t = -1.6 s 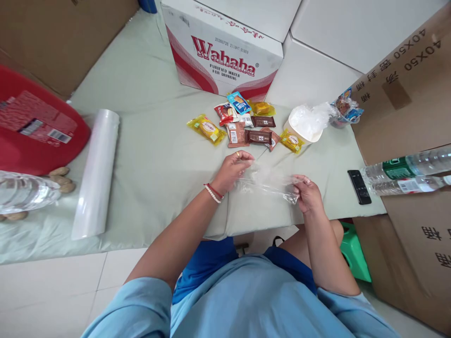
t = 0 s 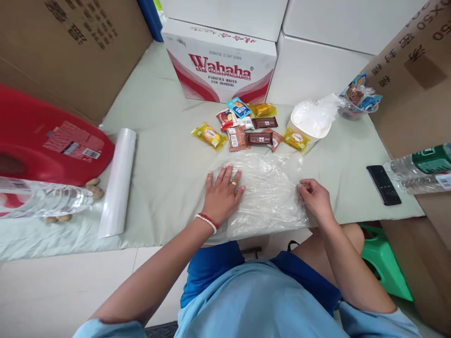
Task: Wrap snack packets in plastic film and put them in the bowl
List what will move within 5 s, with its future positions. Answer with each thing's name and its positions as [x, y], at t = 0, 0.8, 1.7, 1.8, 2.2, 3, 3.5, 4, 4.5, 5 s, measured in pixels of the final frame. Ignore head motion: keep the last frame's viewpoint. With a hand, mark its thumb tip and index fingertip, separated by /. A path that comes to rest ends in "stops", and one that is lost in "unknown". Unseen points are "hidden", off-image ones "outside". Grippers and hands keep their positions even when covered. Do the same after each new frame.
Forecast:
clear plastic film sheet: [266, 194] [249, 193] [249, 202] [249, 202] [249, 202] [249, 202] [249, 202] [249, 202] [247, 202] [245, 181]
dark brown snack bar: [259, 138] [259, 138] [258, 136] [261, 128] [262, 122] [242, 186] [245, 185] [246, 187] [251, 187] [251, 187]
dark brown snack bar: [265, 122] [265, 122] [265, 122] [265, 122] [262, 122] [242, 188] [245, 187] [246, 188] [251, 189] [251, 189]
left hand: [243, 188]/[241, 172] [230, 173]/[227, 161] [224, 188]/[222, 171] [224, 188]/[222, 171] [224, 188]/[222, 170] [225, 188]/[223, 170] [225, 188]/[223, 170] [224, 187]/[221, 170] [212, 237]/[219, 224] [213, 195]/[211, 199]
right hand: [299, 183]/[300, 184] [277, 206]/[269, 193] [263, 144]/[259, 134] [265, 137]/[263, 127] [266, 131]/[263, 123] [249, 194]/[241, 176] [252, 193]/[247, 178] [253, 194]/[247, 177] [283, 237]/[274, 229] [285, 186]/[282, 192]

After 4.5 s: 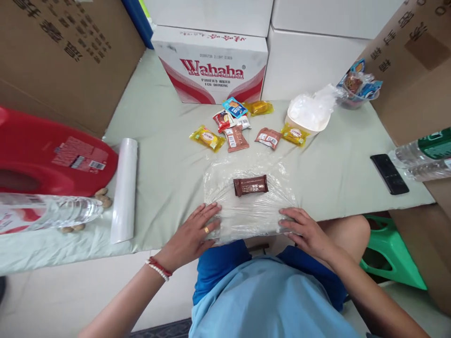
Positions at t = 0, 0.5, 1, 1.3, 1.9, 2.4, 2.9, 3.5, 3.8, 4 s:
clear plastic film sheet: [249, 199] [247, 179] [241, 176] [242, 172] [249, 184] [249, 184] [259, 177] [250, 180] [242, 185] [242, 183]
dark brown snack bar: [251, 185] [251, 185] [251, 185] [253, 181] [249, 183] [247, 184] [249, 177] [250, 181] [241, 185] [239, 185]
left hand: [217, 236]/[223, 223] [213, 196]/[213, 200] [197, 175]/[202, 168] [243, 188]/[250, 182] [222, 190]/[231, 189] [229, 183]/[225, 182] [246, 181]/[250, 187] [249, 188]/[254, 184] [239, 192]/[243, 187] [237, 187]/[235, 181]
right hand: [287, 231]/[277, 224] [284, 182]/[282, 187] [266, 154]/[262, 151] [248, 159]/[245, 152] [254, 191]/[239, 190] [253, 196]/[239, 193] [252, 207]/[244, 196] [261, 173]/[261, 177] [246, 181]/[244, 183] [249, 188]/[242, 186]

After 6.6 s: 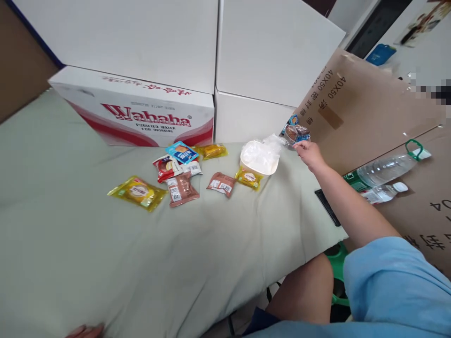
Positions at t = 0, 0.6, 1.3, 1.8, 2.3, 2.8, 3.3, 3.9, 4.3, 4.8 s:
clear plastic film sheet: hidden [268, 156] [216, 198] [195, 212] [201, 217] [201, 219] [194, 222] [187, 225] [190, 219] [195, 222]
right hand: [293, 147]/[291, 148] [262, 160]/[261, 162] [224, 197]/[229, 197] [199, 221]/[198, 220] [204, 217]/[210, 217] [216, 209]/[222, 211] [213, 213]/[219, 204] [194, 236]/[193, 228] [206, 220]/[210, 219] [209, 216]/[216, 214]

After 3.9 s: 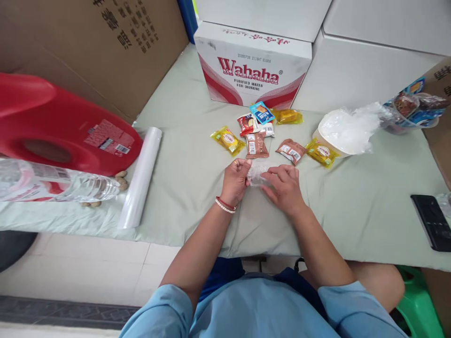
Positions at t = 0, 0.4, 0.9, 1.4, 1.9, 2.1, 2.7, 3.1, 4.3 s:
clear plastic film sheet: [259, 173] [265, 169] [269, 171] [279, 170] [274, 169] [272, 177] [264, 198] [263, 190] [253, 213]
left hand: [253, 157]/[247, 166] [253, 159]/[247, 162] [259, 170]/[256, 168] [254, 166]/[246, 167] [265, 170]/[267, 174] [256, 166]/[257, 173] [229, 191]/[225, 179] [249, 204]/[249, 197] [221, 177]/[219, 180]
right hand: [262, 184]/[263, 177] [276, 173]/[278, 175] [283, 170]/[285, 173] [293, 167]/[294, 170] [268, 179]/[276, 165] [282, 169]/[282, 169] [290, 186]/[294, 184] [306, 187]/[307, 187] [293, 215]/[295, 212]

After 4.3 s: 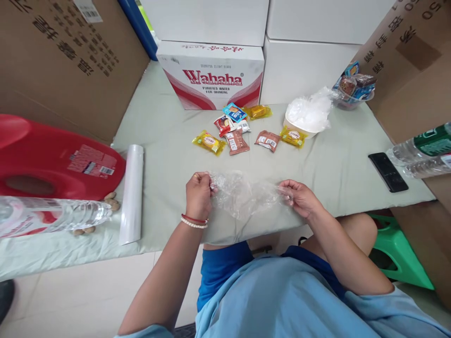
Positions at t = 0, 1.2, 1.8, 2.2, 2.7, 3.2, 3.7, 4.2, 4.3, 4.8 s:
clear plastic film sheet: [244, 194] [253, 205] [253, 201] [253, 202] [258, 195] [245, 197] stops
blue snack packet: [235, 113] [235, 113] [235, 113] [235, 113] [235, 113] [235, 113] [230, 111] [274, 116] [279, 124] [271, 128]
left hand: [210, 174]/[209, 177] [220, 176]/[218, 184] [236, 188]/[236, 176] [239, 188]/[235, 172] [232, 184]/[231, 171] [225, 182]/[219, 167] stops
right hand: [278, 189]/[281, 189] [288, 186]/[290, 188] [272, 175]/[271, 178] [266, 192]/[266, 190] [282, 160]/[279, 159] [283, 172]/[281, 165] [236, 119]/[235, 111] [279, 112]/[275, 117] [283, 117]/[280, 122] [221, 135]/[218, 122]

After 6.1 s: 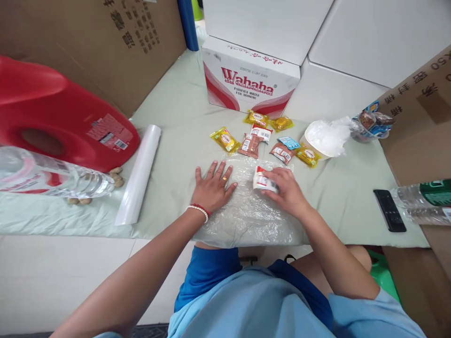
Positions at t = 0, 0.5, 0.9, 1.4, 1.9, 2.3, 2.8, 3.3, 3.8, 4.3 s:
clear plastic film sheet: [250, 205] [250, 205] [250, 205] [250, 205] [250, 205] [250, 205] [250, 205] [256, 203] [257, 184] [257, 182]
blue snack packet: [289, 143] [285, 141] [279, 138] [254, 189] [253, 187] [252, 188] [254, 188] stops
red and white snack packet: [266, 179] [243, 188] stops
left hand: [236, 183]/[232, 167] [235, 182]/[232, 167] [235, 182]/[232, 167] [236, 183]/[233, 167] [236, 183]/[232, 167] [234, 182]/[232, 167] [222, 192]/[226, 179] [217, 237]/[223, 214] [218, 191]/[216, 195] [195, 155]/[196, 149]
right hand: [261, 192]/[259, 175] [282, 142]/[291, 139] [274, 150]/[279, 141] [256, 201]/[255, 192] [258, 199]/[256, 192] [256, 199]/[255, 193] [256, 202]/[256, 193] [279, 244]/[275, 231] [287, 198]/[286, 202] [286, 173]/[283, 169]

